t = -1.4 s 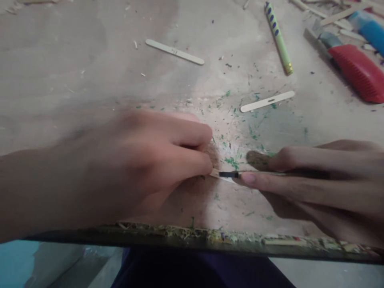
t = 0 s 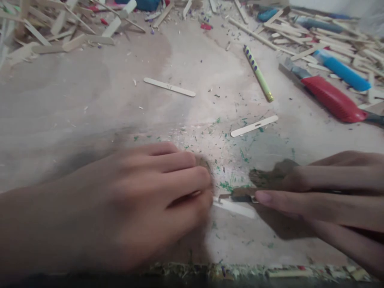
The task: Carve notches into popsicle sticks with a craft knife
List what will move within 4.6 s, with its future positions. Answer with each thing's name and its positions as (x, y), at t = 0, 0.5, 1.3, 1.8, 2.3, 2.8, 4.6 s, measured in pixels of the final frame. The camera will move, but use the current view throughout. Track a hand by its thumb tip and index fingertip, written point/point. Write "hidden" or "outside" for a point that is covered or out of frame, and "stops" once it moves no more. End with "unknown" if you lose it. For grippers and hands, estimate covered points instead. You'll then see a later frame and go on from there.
craft knife with pale handle: (252, 198) (245, 187) (248, 192) (267, 197) (266, 186) (249, 191) (250, 199)
notched wooden popsicle stick: (222, 203) (219, 181) (225, 178) (223, 199) (221, 192) (222, 194) (217, 199)
left hand: (203, 201)/(192, 212) (202, 180)/(190, 189) (209, 192)/(218, 188) (207, 184)/(205, 193) (203, 177)/(207, 198) (198, 181)/(193, 204) (187, 198)/(194, 220)
right hand: (302, 204)/(248, 196) (293, 194)/(244, 195) (283, 192)/(242, 198) (317, 194)/(265, 200) (294, 229)/(282, 202) (273, 189)/(241, 191) (269, 201)/(238, 196)

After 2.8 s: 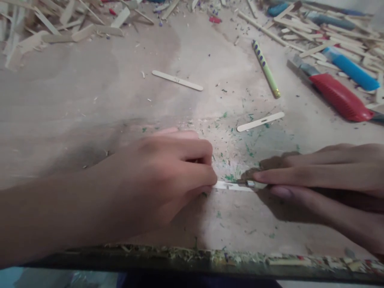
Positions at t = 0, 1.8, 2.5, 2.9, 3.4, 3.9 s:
craft knife with pale handle: (253, 184) (254, 192) (254, 190) (254, 188) (249, 191) (249, 190)
left hand: (204, 172)/(198, 195) (194, 188)/(200, 209) (197, 192)/(201, 218) (196, 194)/(188, 220) (199, 192)/(183, 221) (206, 188)/(179, 213)
right hand: (278, 183)/(246, 184) (272, 194)/(243, 189) (281, 192)/(244, 185) (281, 194)/(244, 189) (294, 223)/(255, 199) (293, 193)/(239, 176)

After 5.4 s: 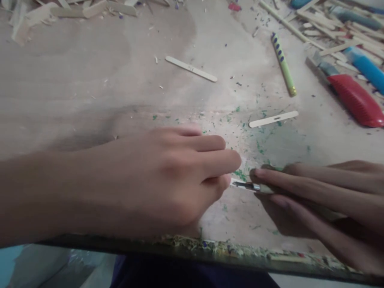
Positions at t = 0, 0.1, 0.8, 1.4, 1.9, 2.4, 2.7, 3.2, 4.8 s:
craft knife with pale handle: (259, 187) (259, 187) (258, 188) (258, 187) (258, 186) (268, 181) (260, 185) (258, 185) (256, 187)
left hand: (219, 180)/(202, 193) (223, 181)/(198, 194) (227, 176)/(204, 191) (229, 182)/(203, 192) (224, 181)/(199, 192) (221, 182)/(206, 190) (229, 177)/(208, 187) (223, 179)/(200, 197) (223, 175)/(184, 200)
right hand: (287, 193)/(248, 178) (283, 194)/(247, 177) (290, 212)/(254, 183) (311, 217)/(261, 184) (314, 211)/(263, 184) (312, 214)/(275, 179) (291, 215)/(260, 186) (290, 208)/(254, 187) (279, 251)/(264, 218)

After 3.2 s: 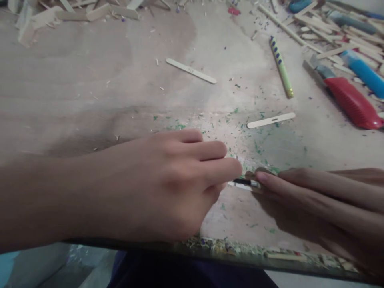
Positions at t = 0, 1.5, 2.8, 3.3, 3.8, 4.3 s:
craft knife with pale handle: (256, 184) (254, 187) (251, 192) (250, 187) stops
left hand: (221, 178)/(199, 196) (221, 174)/(183, 198) (209, 174)/(206, 186) (202, 172)/(200, 189) (202, 172)/(198, 191) (211, 172)/(207, 187)
right hand: (287, 207)/(251, 186) (276, 250)/(261, 217) (279, 216)/(237, 182) (282, 215)/(248, 190) (295, 212)/(247, 177) (296, 205)/(251, 183)

